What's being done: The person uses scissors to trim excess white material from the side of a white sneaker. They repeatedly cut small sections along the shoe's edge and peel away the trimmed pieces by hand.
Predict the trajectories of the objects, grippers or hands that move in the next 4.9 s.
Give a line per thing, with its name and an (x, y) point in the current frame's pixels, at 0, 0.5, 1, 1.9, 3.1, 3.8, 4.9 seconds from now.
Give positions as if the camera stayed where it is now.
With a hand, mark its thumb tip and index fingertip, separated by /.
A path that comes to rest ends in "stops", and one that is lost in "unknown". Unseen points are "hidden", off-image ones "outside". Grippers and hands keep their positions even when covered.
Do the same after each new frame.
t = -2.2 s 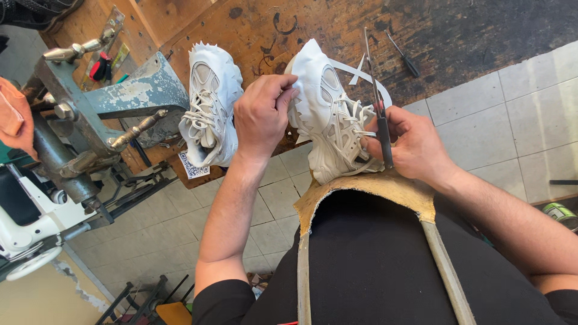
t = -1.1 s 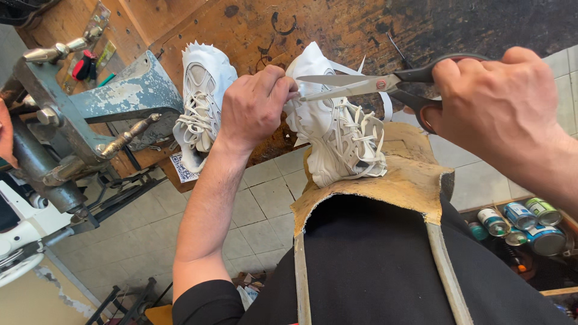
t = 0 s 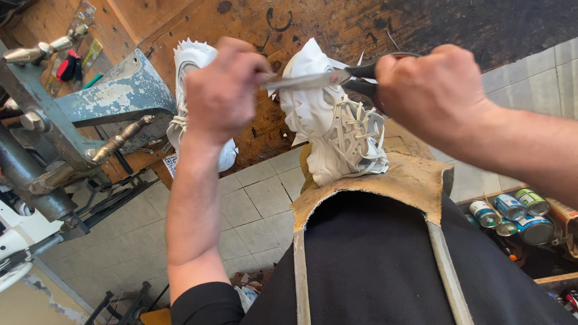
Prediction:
large black-handled scissors: (336, 78) (380, 104) (398, 119) (397, 111) (396, 117) (393, 105) (329, 109)
white laced sneaker: (329, 114) (331, 118) (330, 138) (331, 127) (329, 125) (331, 131) (327, 134)
left hand: (266, 66)/(264, 70) (283, 100)/(284, 79) (289, 143)/(296, 123) (302, 101)/(293, 81) (294, 101)/(296, 100) (288, 101)/(289, 104) (282, 102)/(274, 118)
right hand: (400, 75)/(408, 82) (368, 153)/(373, 136) (370, 162)/(373, 147) (366, 152)/(372, 137) (367, 152)/(374, 138) (403, 144)/(420, 133) (397, 100)/(397, 118)

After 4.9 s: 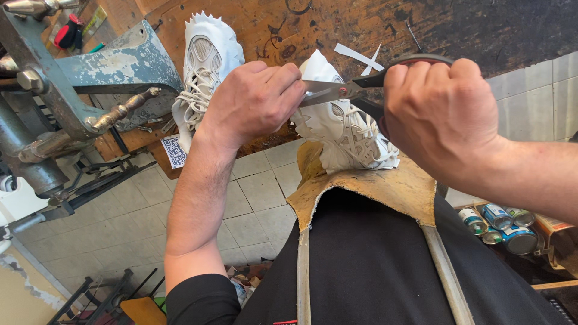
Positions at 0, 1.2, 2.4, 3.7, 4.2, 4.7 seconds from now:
large black-handled scissors: (344, 90) (386, 62) (368, 92) (373, 96) (374, 96) (397, 103)
left hand: (298, 78)/(288, 95) (210, 86)/(209, 85) (305, 78)/(301, 82) (308, 74)/(310, 76) (310, 70)/(310, 76) (308, 74)/(302, 72)
right hand: (416, 85)/(414, 104) (392, 108)/(428, 107) (365, 135)/(384, 132) (366, 138)/(393, 139) (367, 138)/(394, 139) (427, 136)/(444, 129)

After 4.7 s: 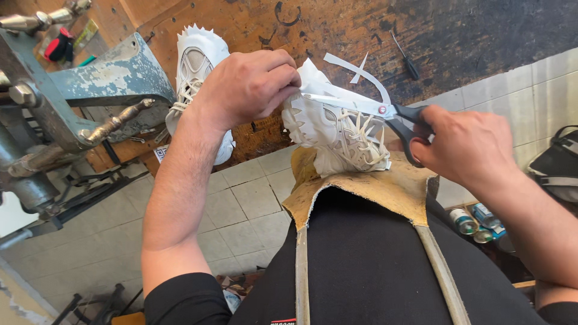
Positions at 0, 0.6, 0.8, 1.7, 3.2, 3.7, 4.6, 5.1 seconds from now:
large black-handled scissors: (383, 109) (361, 100) (345, 96) (393, 48) (362, 102) (356, 107) (367, 133) (398, 131)
white laced sneaker: (331, 123) (329, 126) (328, 127) (334, 123) (328, 124) (328, 125) (315, 140) (334, 152)
left hand: (296, 83)/(290, 82) (279, 73)/(278, 88) (276, 75)/(277, 89) (200, 49)/(199, 50) (292, 89)/(291, 80) (294, 83)/(295, 82) (295, 139)/(273, 123) (317, 183)/(283, 165)
right hand: (412, 140)/(428, 133) (398, 117)/(438, 131) (399, 108)/(421, 130) (401, 99)/(444, 89) (357, 146)/(360, 138) (357, 147)/(371, 147) (352, 174)/(356, 155) (371, 167)/(371, 149)

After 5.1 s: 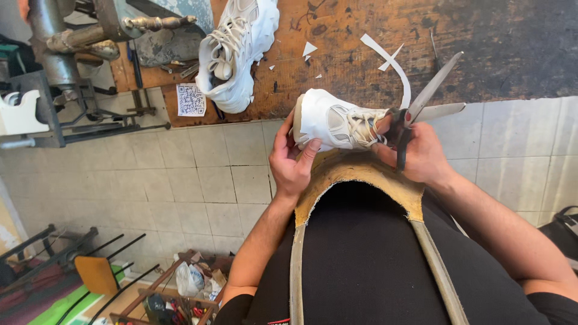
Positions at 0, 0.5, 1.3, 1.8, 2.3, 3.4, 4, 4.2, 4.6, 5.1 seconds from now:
large black-handled scissors: (407, 116) (426, 110) (424, 111) (421, 109) (427, 102) (401, 126) (402, 125) (399, 125) (391, 127) (343, 130)
left hand: (317, 142)/(290, 116) (306, 119)/(297, 100) (301, 123)/(305, 119) (305, 121)/(304, 120) (294, 121)/(296, 121) (295, 125)/(302, 124) (296, 121)/(292, 123) (298, 120)/(294, 122) (296, 119)/(287, 129) (290, 113)/(282, 134)
right hand: (372, 146)/(377, 129) (380, 144)/(389, 126) (379, 150)/(391, 134) (380, 146)/(391, 129) (392, 140)/(404, 124) (440, 137)/(466, 136) (443, 133)/(467, 132) (437, 134)/(462, 128) (436, 132)/(459, 133) (412, 131)/(420, 154)

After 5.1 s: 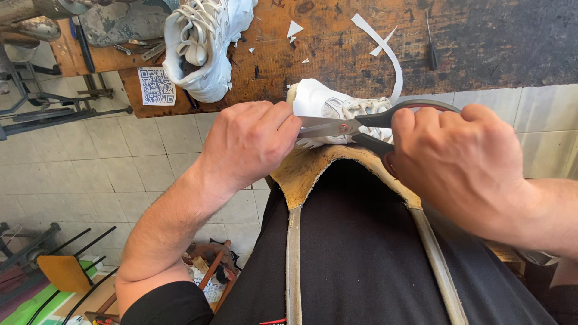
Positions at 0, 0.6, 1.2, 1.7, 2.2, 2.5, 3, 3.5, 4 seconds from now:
large black-handled scissors: (344, 127) (334, 126) (394, 81) (365, 93) (359, 98) (356, 98) (354, 100) (355, 98) (354, 104)
left hand: (287, 112)/(279, 136) (282, 113)/(282, 131) (232, 117)/(235, 105) (310, 137)/(303, 122) (296, 133)/(296, 129) (308, 117)/(310, 97) (307, 121)/(314, 117) (305, 120)/(303, 120) (302, 119)/(300, 121)
right hand: (420, 130)/(429, 155) (419, 124)/(412, 150) (386, 123)/(411, 113) (361, 130)/(383, 125) (360, 131)/(382, 126) (359, 132)/(380, 127) (360, 132)/(379, 127) (358, 132)/(377, 127) (363, 135)/(382, 127)

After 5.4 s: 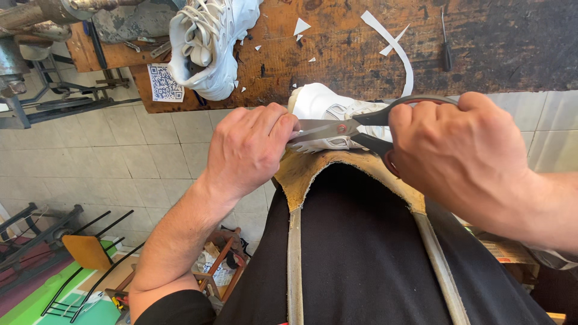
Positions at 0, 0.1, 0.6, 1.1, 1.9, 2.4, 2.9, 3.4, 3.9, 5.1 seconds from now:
large black-handled scissors: (342, 128) (338, 128) (338, 128) (384, 87) (359, 99) (360, 101) (361, 102) (377, 111) (402, 126) (337, 121)
left hand: (284, 116)/(284, 130) (283, 116)/(284, 130) (277, 111)/(276, 117) (264, 132)/(262, 113) (309, 141)/(304, 139) (305, 122)/(310, 113) (301, 123)/(306, 118) (296, 119)/(292, 123) (291, 117)/(286, 124) (287, 109)/(280, 121)
right hand: (437, 124)/(428, 146) (432, 122)/(424, 145) (441, 121)/(430, 148) (376, 133)/(397, 124) (362, 135)/(384, 130) (363, 136)/(386, 131) (363, 136)/(385, 132) (400, 140)/(426, 128) (454, 142)/(479, 129) (422, 106)/(428, 129)

